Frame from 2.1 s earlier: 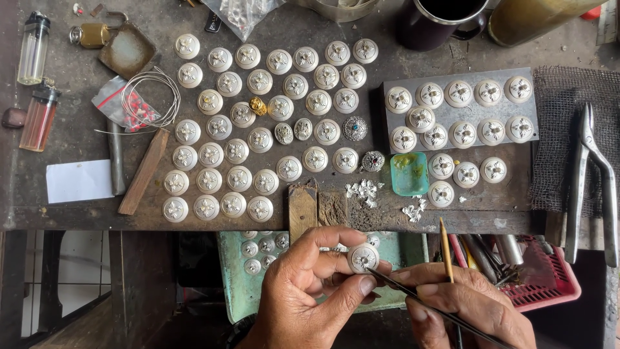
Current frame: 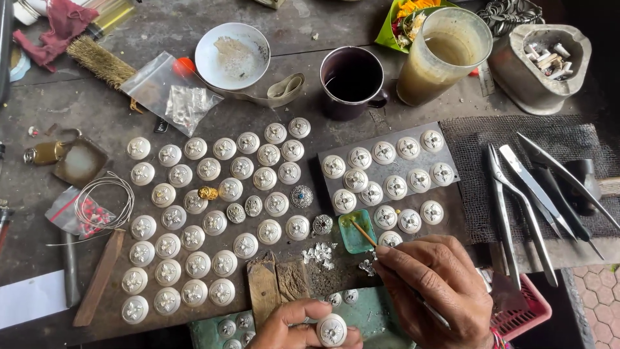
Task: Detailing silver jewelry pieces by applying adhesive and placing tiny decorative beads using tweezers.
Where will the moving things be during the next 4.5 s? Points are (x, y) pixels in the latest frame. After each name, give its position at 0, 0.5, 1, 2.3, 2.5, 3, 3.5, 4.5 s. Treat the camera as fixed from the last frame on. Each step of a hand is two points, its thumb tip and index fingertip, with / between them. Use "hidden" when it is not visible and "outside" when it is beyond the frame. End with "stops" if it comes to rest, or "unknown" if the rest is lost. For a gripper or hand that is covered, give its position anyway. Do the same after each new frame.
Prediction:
long metal tweezers: (535, 189) (535, 189) (535, 189) (535, 189) (535, 189) (535, 189) (535, 189) (489, 285)
thin paintbrush with yellow and dark handle: (383, 254) (379, 243) (391, 257) (399, 335) (401, 337) (401, 339) (598, 233) (492, 279)
right hand: (375, 264)/(380, 252) (377, 263)/(381, 251) (398, 286)/(398, 269) (376, 341)/(383, 330) (377, 345)/(382, 332) (377, 344)/(382, 337) (525, 232)/(524, 217) (456, 273)/(458, 257)

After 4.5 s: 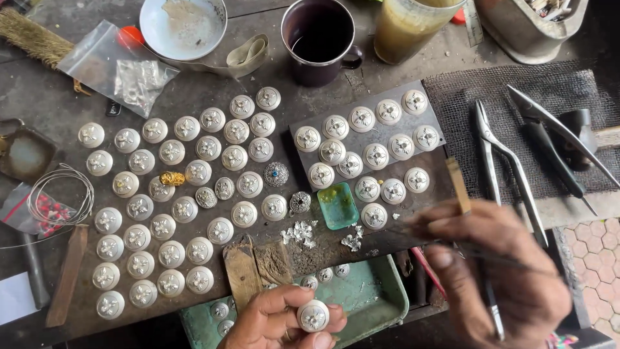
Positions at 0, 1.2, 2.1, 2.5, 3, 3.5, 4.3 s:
round ornate silver button: (313, 316) (316, 317) (293, 325) (287, 320) (290, 320) (308, 325) (320, 325)
long metal tweezers: (475, 252) (421, 242) (411, 316) (401, 290) (399, 291) (402, 279) (392, 279)
thin paintbrush with yellow and dark handle: (476, 247) (414, 248) (380, 313) (384, 311) (382, 311) (397, 307) (390, 306)
left hand: (324, 339)/(307, 298) (303, 336)/(304, 299) (303, 347)/(294, 303) (302, 338)/(286, 300) (304, 341)/(287, 299) (318, 343)/(309, 307) (323, 341)/(319, 308)
right hand: (438, 242)/(439, 226) (385, 250)/(393, 233) (364, 335)/(373, 320) (363, 318)/(369, 298) (359, 318)/(366, 302) (373, 310)/(372, 292) (361, 306)/(361, 295)

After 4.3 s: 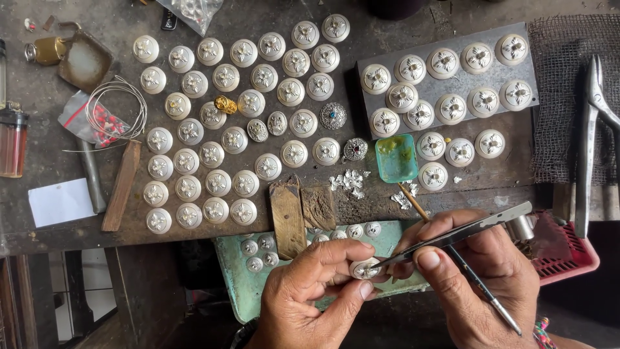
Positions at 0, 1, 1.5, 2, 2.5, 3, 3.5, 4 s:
long metal tweezers: (453, 236) (458, 245) (474, 282) (467, 290) (468, 285) stops
thin paintbrush with yellow and dark handle: (458, 259) (455, 266) (453, 270) (447, 276) (450, 277) stops
right hand: (425, 254)/(423, 243) (420, 261)/(429, 246) (424, 283)/(431, 272) (413, 290)/(413, 286) (419, 285)/(428, 271) (423, 282)/(434, 265) stops

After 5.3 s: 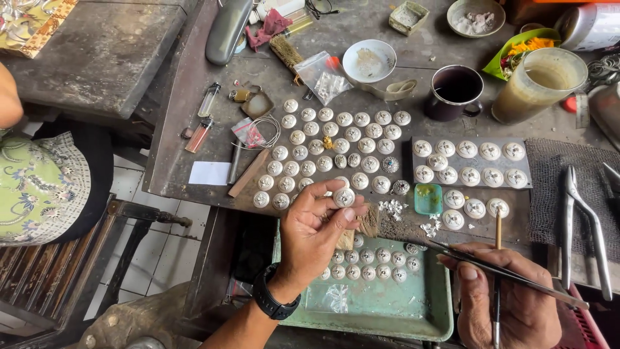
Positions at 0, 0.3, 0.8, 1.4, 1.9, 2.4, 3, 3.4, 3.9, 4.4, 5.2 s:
round ornate silver button: (344, 197) (346, 198) (390, 240) (394, 246) stops
long metal tweezers: (499, 271) (491, 284) (479, 280) (466, 283) (465, 278) (465, 279) (459, 281) (460, 279) (459, 277) (465, 276) (455, 272)
thin paintbrush with yellow and dark handle: (497, 281) (488, 284) (474, 280) (462, 280) (460, 276) (461, 278) (455, 279) (456, 277) (455, 277) (459, 277) (452, 274)
left hand: (349, 210)/(342, 187) (353, 213)/(345, 189) (394, 255)/(392, 230) (398, 260)/(396, 236) stops
right hand: (475, 263)/(486, 255) (455, 275)/(475, 264) (452, 274)/(463, 259) (438, 277)/(450, 264) (435, 270)/(448, 259) (434, 271)/(448, 261) (430, 275)/(441, 261) (431, 273)/(442, 259) (431, 270)/(444, 258) (433, 268)/(447, 257) (423, 267)/(440, 256)

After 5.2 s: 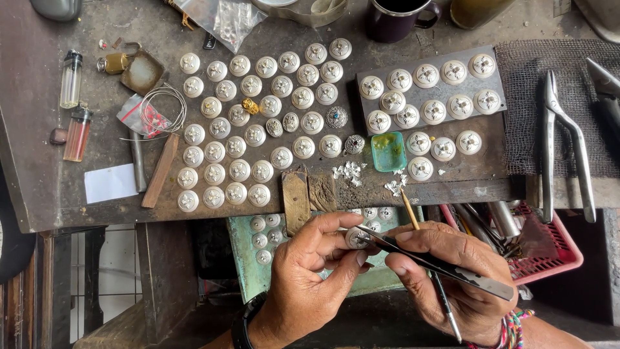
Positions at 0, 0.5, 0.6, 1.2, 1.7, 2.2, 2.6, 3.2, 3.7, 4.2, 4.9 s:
round ornate silver button: (357, 238) (358, 237) (358, 237) (355, 234) (352, 233) (353, 233) (349, 229) (339, 226) (340, 227) (343, 229) (355, 241)
long metal tweezers: (433, 260) (434, 259) (434, 259) (462, 261) (436, 271) (436, 270) (482, 256) (506, 244) (495, 248) (501, 238) (443, 266)
thin paintbrush with yellow and dark handle: (430, 264) (431, 263) (431, 263) (456, 260) (431, 270) (431, 270) (471, 256) (499, 250) (502, 259) (500, 254) (453, 259)
left hand: (364, 254)/(361, 221) (366, 254)/(361, 221) (365, 254)/(361, 221) (364, 252)/(356, 219) (362, 251)/(352, 217) (363, 250)/(352, 218) (357, 246)/(349, 217) (351, 243)/(339, 214) (351, 245)/(339, 216) (355, 251)/(341, 217) (363, 262)/(355, 227)
right hand: (394, 261)/(411, 242) (394, 260)/(411, 241) (394, 260)/(411, 241) (423, 259)/(435, 238) (395, 272)/(407, 248) (395, 270)/(408, 248) (445, 252)/(451, 232) (487, 241)/(469, 223) (489, 243)/(469, 234) (472, 246)/(453, 228) (402, 259)/(412, 234)

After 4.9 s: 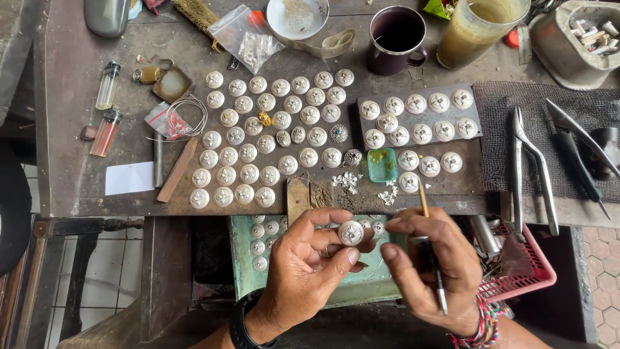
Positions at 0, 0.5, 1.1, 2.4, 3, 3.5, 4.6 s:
long metal tweezers: (423, 252) (485, 238) (438, 225) (454, 238) (433, 244) (428, 243) (426, 240)
thin paintbrush with yellow and dark handle: (432, 246) (481, 237) (461, 230) (460, 241) (447, 251) (443, 248) (440, 247)
right hand: (390, 246)/(399, 226) (476, 238)/(440, 229) (423, 235)/(432, 221) (435, 241)/(435, 226) (414, 247)/(425, 234) (408, 249)/(418, 230) (404, 244)/(414, 227)

